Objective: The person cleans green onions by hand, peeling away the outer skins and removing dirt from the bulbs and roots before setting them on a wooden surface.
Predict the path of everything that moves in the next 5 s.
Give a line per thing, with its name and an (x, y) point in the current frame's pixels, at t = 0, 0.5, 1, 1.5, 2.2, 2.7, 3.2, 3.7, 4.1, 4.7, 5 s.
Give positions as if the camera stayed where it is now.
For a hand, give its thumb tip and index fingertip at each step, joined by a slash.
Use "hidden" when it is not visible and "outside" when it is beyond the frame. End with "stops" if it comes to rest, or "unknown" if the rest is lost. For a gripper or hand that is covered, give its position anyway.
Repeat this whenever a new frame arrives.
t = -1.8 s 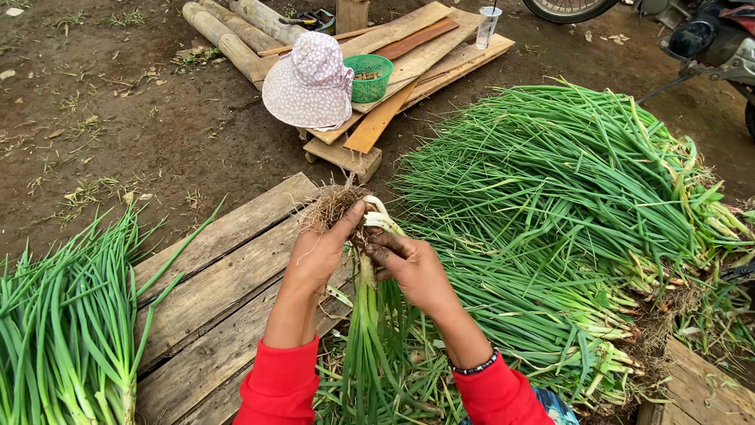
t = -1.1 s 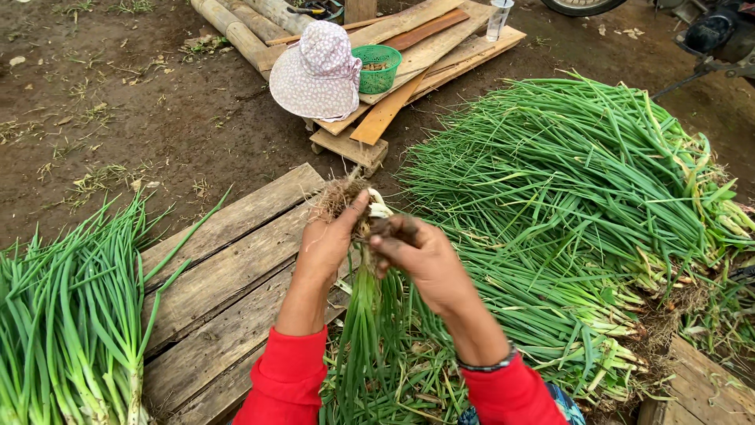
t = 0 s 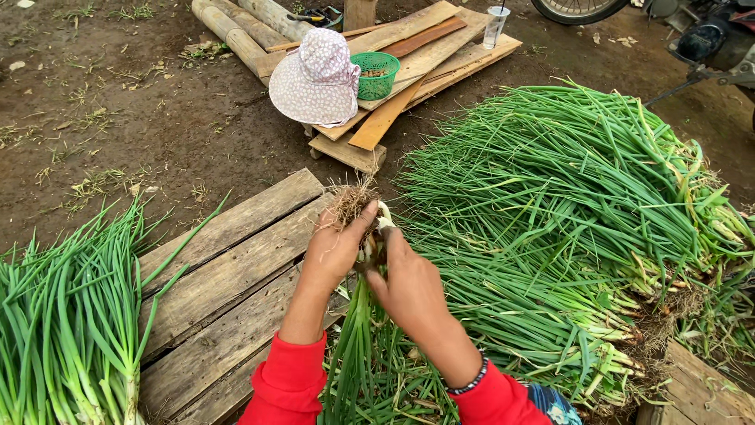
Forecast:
bunch of green onions with roots: (363, 301) (364, 284) (362, 284) (387, 269) (375, 288) (376, 282) (371, 283) (368, 292) (370, 284) (357, 280) (345, 279)
left hand: (390, 191)/(357, 207) (367, 197)/(336, 210) (366, 189)/(347, 182) (416, 249)/(349, 134) (395, 191)/(339, 174) (379, 193)/(351, 208) (360, 197)/(343, 235) (380, 217)/(349, 195) (367, 236)/(352, 206) (322, 203)/(297, 187) (313, 200)/(291, 184)
right hand: (372, 272)/(388, 240) (459, 240)/(439, 244) (416, 312)/(421, 298) (401, 225)/(396, 213) (387, 235)/(397, 220) (411, 214)/(402, 206) (408, 213)/(402, 243) (384, 250)/(386, 246) (408, 264)/(397, 272) (452, 254)/(455, 213) (386, 282)/(380, 268)

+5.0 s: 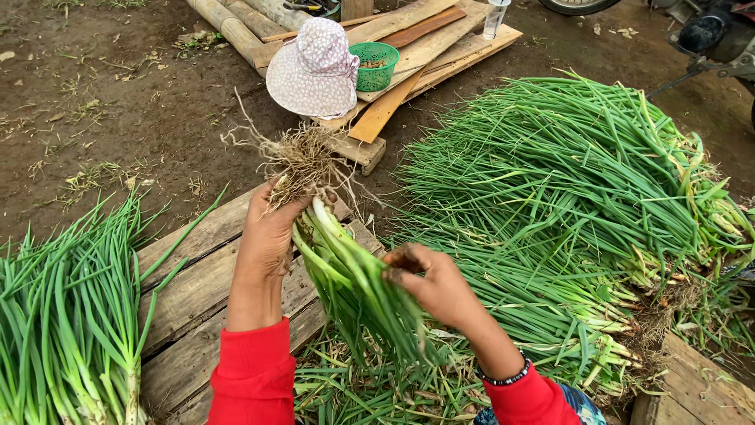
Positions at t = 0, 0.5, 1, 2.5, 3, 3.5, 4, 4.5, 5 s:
bunch of green onions with roots: (348, 272) (342, 273) (335, 269) (330, 249) (359, 243) (345, 246) (337, 243) (350, 252) (346, 249)
left hand: (315, 192)/(293, 176) (307, 194)/(291, 178) (311, 205)/(296, 180) (304, 188)/(277, 159) (354, 172)/(305, 124) (348, 166)/(351, 149) (350, 162)/(347, 158) (355, 182)/(352, 171) (337, 157)/(320, 147)
right hand: (389, 275)/(383, 261) (378, 284)/(374, 269) (399, 279)/(387, 280) (377, 371)/(405, 349) (331, 225)/(334, 201) (391, 201)/(403, 189) (365, 222)/(365, 210) (391, 336)/(366, 357) (348, 252)/(365, 234)

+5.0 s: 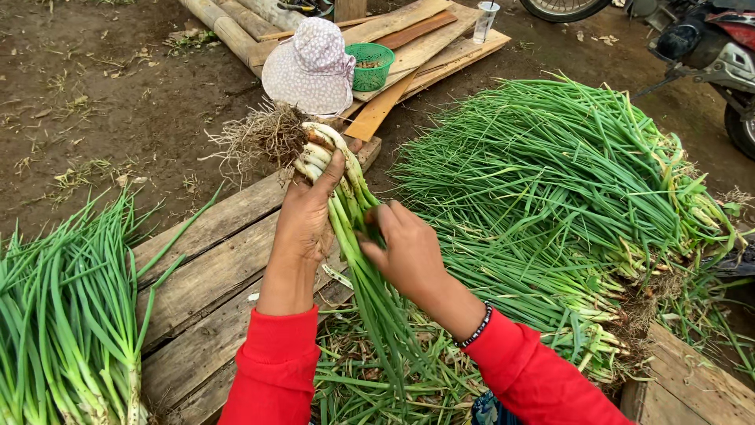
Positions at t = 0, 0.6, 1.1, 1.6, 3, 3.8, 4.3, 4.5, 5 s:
bunch of green onions with roots: (357, 236) (350, 236) (287, 201) (252, 208) (235, 211) (228, 219) stops
left hand: (358, 143)/(333, 138) (351, 145)/(340, 139) (197, 133)/(212, 114) (78, 162)/(90, 135) (62, 173)/(72, 140) (52, 180)/(55, 154) (56, 183)/(58, 162) (64, 185)/(66, 149) (70, 184)/(73, 146)
right hand: (357, 241)/(373, 224) (376, 225)/(376, 216) (394, 361)/(402, 329) (482, 244)/(475, 229) (397, 262)/(392, 249) (488, 298)/(467, 285) (447, 320)/(437, 309) (444, 307)/(437, 298) (435, 293)/(427, 272)

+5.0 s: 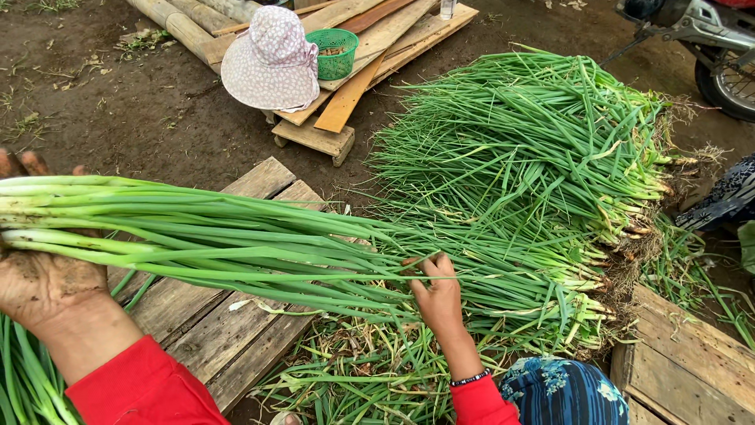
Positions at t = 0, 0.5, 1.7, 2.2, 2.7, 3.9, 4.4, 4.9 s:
bunch of green onions with roots: (189, 233) (187, 234) (192, 239) (194, 241) (195, 243) (201, 244) (210, 244) (208, 235)
left hand: outside outside outside outside outside (70, 239)/(48, 188) (17, 231)/(30, 189) (21, 196)/(23, 155)
right hand: (417, 281)/(406, 261) (436, 267)/(431, 254) (437, 237)/(435, 231) (424, 269)/(419, 262) (439, 259)/(438, 258) (406, 312)/(399, 303) (405, 304)/(390, 298) (370, 320)/(361, 315)

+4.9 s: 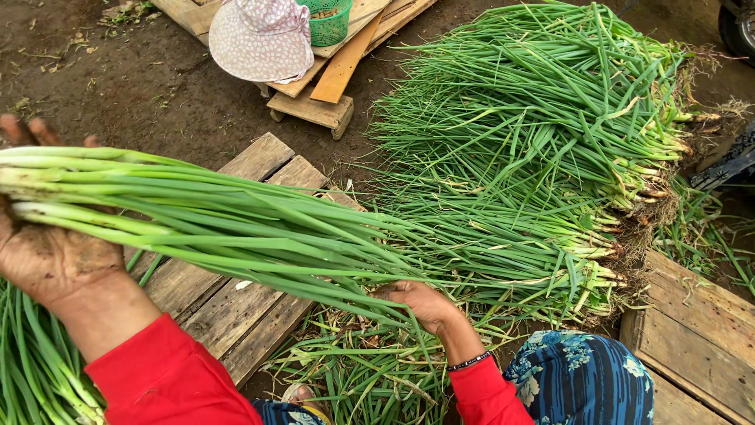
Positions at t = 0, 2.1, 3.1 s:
bunch of green onions with roots: (201, 218) (202, 221) (234, 186)
left hand: outside outside/(6, 175) (137, 121)/(160, 105)
right hand: (374, 297)/(364, 292) (425, 284)/(424, 264) (262, 172)/(262, 107)

